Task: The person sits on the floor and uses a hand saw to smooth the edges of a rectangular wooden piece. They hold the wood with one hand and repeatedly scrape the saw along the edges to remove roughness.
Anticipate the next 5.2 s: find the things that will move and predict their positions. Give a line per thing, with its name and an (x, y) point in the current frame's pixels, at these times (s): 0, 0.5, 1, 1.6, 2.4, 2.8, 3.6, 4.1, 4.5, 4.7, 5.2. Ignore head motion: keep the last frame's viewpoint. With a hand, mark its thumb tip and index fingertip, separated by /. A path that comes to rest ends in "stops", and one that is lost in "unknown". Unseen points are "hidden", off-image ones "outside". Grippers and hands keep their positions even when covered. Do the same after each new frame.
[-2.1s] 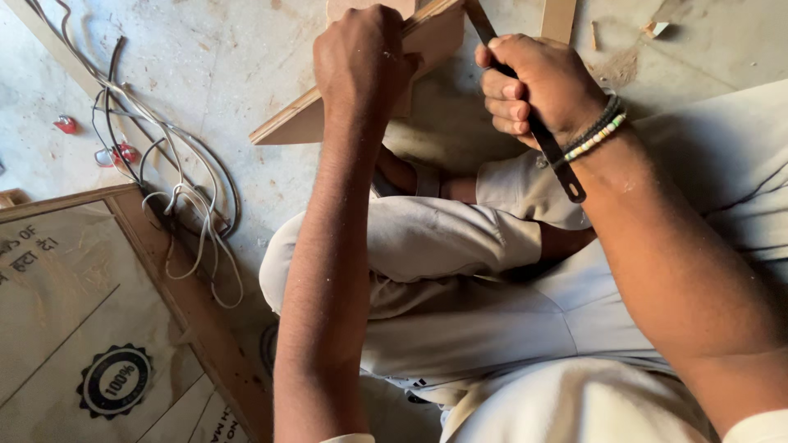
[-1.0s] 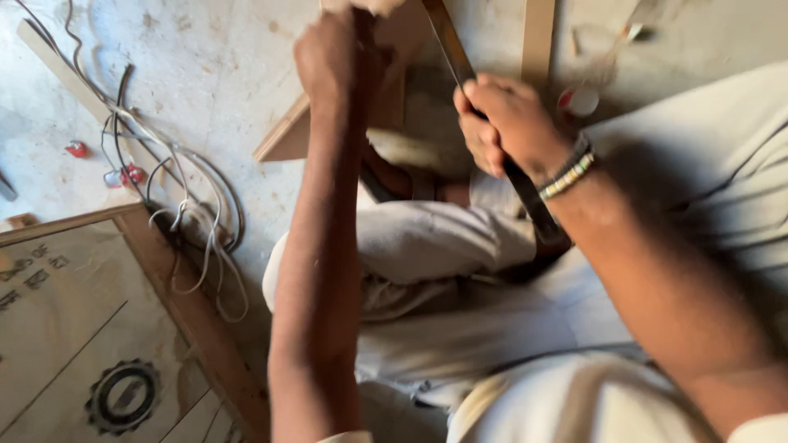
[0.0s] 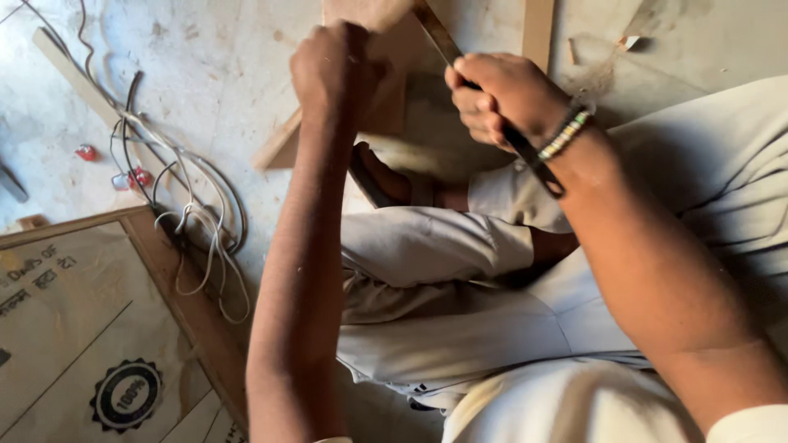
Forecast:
hacksaw blade: (480, 94) (472, 95) (476, 78) (458, 104) (476, 99) (454, 110) (502, 80) (508, 80) (499, 103) (500, 86) (509, 77)
rectangular plywood piece with one white face: (342, 89) (350, 85) (360, 94) (346, 96) (363, 120) (336, 99) (402, 105) (415, 106) (384, 88) (390, 85) (404, 92)
left hand: (382, 64)/(367, 54) (403, 69)/(383, 41) (411, 85)/(393, 65) (387, 73)/(369, 56) (405, 92)/(384, 77) (379, 72)/(364, 63) (428, 90)/(419, 71) (433, 82)/(423, 69) (419, 66)/(416, 55) (421, 66)/(413, 52) (430, 69)/(426, 63)
right hand: (462, 65)/(459, 86) (464, 77)/(462, 98) (464, 58)/(458, 74) (451, 87)/(448, 110) (464, 80)/(460, 99) (445, 97)/(444, 121) (490, 68)/(485, 86) (490, 68)/(489, 83) (494, 76)/(495, 99) (492, 73)/(493, 90) (501, 66)/(500, 83)

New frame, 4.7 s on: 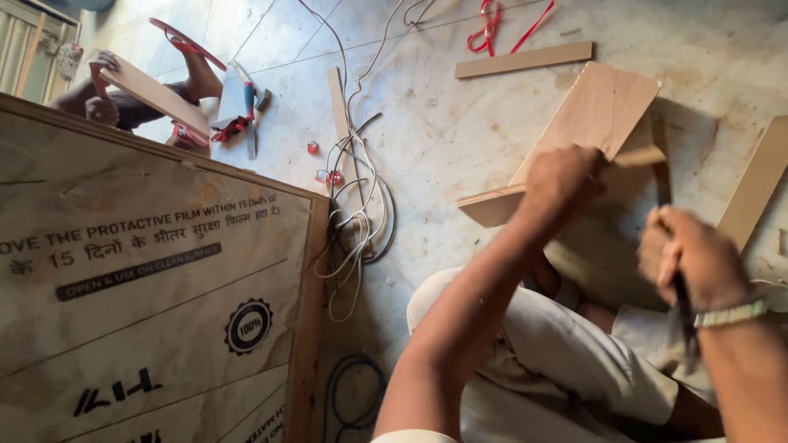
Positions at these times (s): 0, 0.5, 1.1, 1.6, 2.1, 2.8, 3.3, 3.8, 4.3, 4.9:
hacksaw blade: (669, 231) (681, 228) (689, 238) (669, 215) (645, 239) (692, 312) (696, 311) (638, 221) (635, 196) (632, 223)
rectangular plywood piece with one white face: (561, 190) (571, 200) (570, 202) (551, 198) (531, 191) (511, 155) (517, 184) (527, 179) (524, 181) (526, 188)
left hand: (596, 188)/(594, 174) (604, 193)/(601, 187) (601, 190)/(600, 190) (593, 195)/(586, 185) (586, 186)/(576, 175) (542, 147)/(520, 136) (536, 188)/(515, 169) (562, 186)/(551, 162) (568, 187)/(558, 165) (569, 194)/(562, 179)
right hand: (665, 218)/(660, 231) (676, 217)/(669, 229) (679, 219)/(674, 232) (662, 199)/(654, 213) (641, 216)/(633, 230) (699, 293)/(697, 328) (696, 291)/(682, 314) (638, 203)/(626, 210) (628, 177)/(618, 188) (630, 213)/(622, 224)

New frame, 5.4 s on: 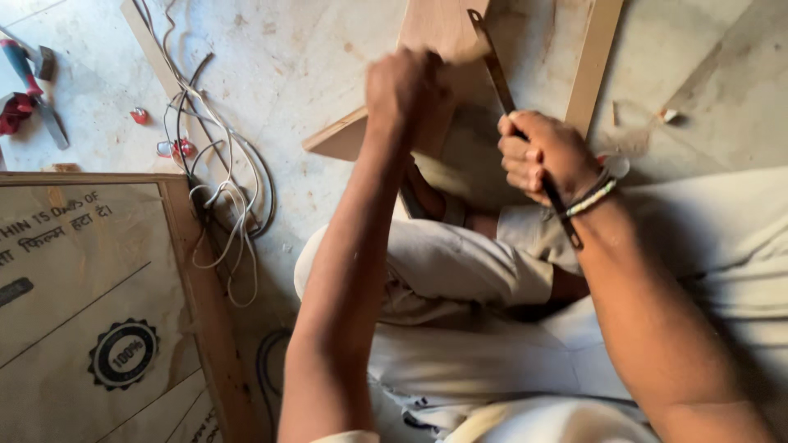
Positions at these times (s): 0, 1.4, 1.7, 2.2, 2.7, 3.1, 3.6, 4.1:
hacksaw blade: (520, 128) (528, 139) (548, 198) (581, 172) (576, 163) (579, 182) (589, 153) (588, 143)
rectangular plywood piece with one white face: (396, 108) (417, 114) (382, 88) (442, 48) (546, 85) (530, 39) (535, 30) (490, 23)
left hand: (451, 93)/(443, 75) (468, 118)/(454, 104) (419, 71)/(391, 37) (436, 43)/(417, 30) (499, 115)/(488, 72) (533, 101)/(569, 53) (497, 76)/(494, 22) (437, 9)/outside
right hand: (517, 114)/(510, 131) (527, 123)/(522, 135) (546, 175)/(547, 192) (577, 152)/(569, 166) (578, 151)/(566, 164) (586, 145)/(578, 168) (590, 140)/(577, 156) (592, 131)/(578, 145)

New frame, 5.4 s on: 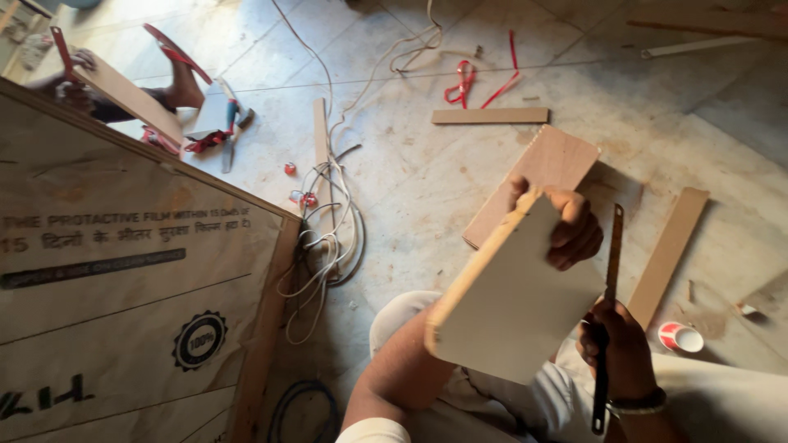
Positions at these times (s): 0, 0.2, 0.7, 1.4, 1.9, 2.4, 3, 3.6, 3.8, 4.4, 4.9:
hacksaw blade: (607, 317) (619, 314) (650, 304) (627, 215) (590, 250) (591, 250) (583, 245) (664, 392) (654, 350) (574, 241) (571, 225)
rectangular plywood piece with one white face: (517, 293) (595, 281) (611, 189) (515, 214) (498, 207) (495, 216) (490, 215) (482, 205) (483, 218) stops
left hand: (511, 174)/(551, 241) (542, 161)/(570, 203) (534, 161)/(543, 151) (531, 220)/(532, 196) (512, 217)/(509, 193) (512, 224)/(512, 203) (532, 238)/(530, 204) (520, 208)/(503, 184) (519, 228)/(503, 198) (523, 224)/(507, 200) (525, 229)/(517, 203)
right hand: (602, 306)/(593, 315) (593, 304)/(581, 312) (643, 286)/(632, 289) (602, 210)/(611, 211) (588, 233)/(577, 238) (586, 229)/(579, 238) (579, 230)/(574, 239) (655, 347)/(659, 375) (656, 317)/(649, 336) (571, 223)/(567, 234) (564, 211)/(564, 217)

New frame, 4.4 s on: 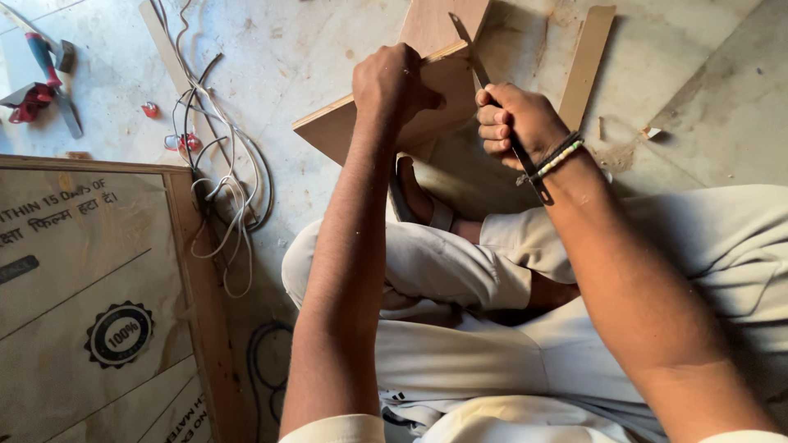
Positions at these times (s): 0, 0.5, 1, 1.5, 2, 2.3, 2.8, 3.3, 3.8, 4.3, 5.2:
hacksaw blade: (497, 108) (491, 90) (636, 208) (497, 115) (481, 80) (593, 283) (501, 122) (485, 92) (527, 188) outside (517, 147)
left hand: (439, 106)/(413, 81) (443, 110)/(426, 81) (428, 103)/(403, 74) (438, 101)/(420, 79) (439, 101)/(417, 82) (428, 84)/(396, 58) (436, 104)/(417, 84) (433, 95)/(416, 81) (436, 71)/(406, 56) (433, 93)/(405, 80) (427, 106)/(406, 83)
right hand: (489, 87)/(488, 102) (480, 75)/(481, 82) (645, 183)/(630, 207) (492, 96)/(489, 108) (471, 67)/(472, 77) (574, 228)/(585, 262) (494, 101)/(491, 114) (473, 81)/(474, 92) (495, 137)/(507, 163) (769, 326)/(755, 370) (514, 121)/(500, 136)

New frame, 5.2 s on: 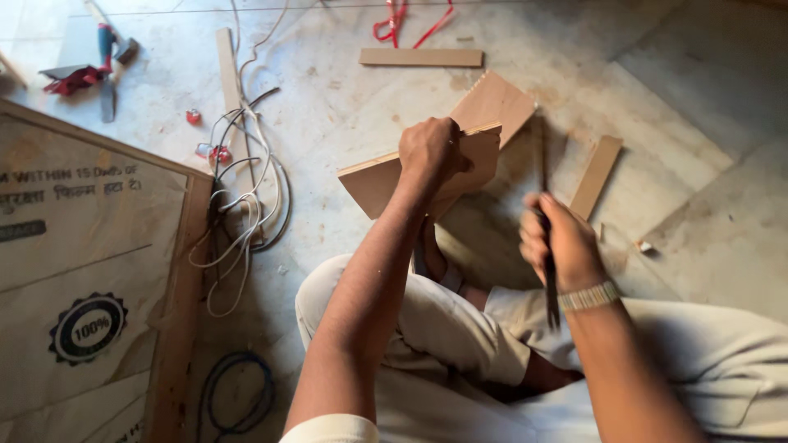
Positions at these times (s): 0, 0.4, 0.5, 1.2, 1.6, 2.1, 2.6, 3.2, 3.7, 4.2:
hacksaw blade: (545, 221) (526, 188) (526, 182) (521, 181) (516, 172) (591, 276) (528, 205) (524, 178) (584, 280) (522, 198)
right hand: (547, 200)/(533, 209) (522, 169)/(518, 181) (520, 167)/(517, 179) (516, 161)/(513, 173) (505, 153)/(504, 163) (592, 263)/(567, 258) (524, 178)/(515, 186) (515, 152)/(511, 159) (585, 271)/(565, 285) (519, 180)/(512, 191)

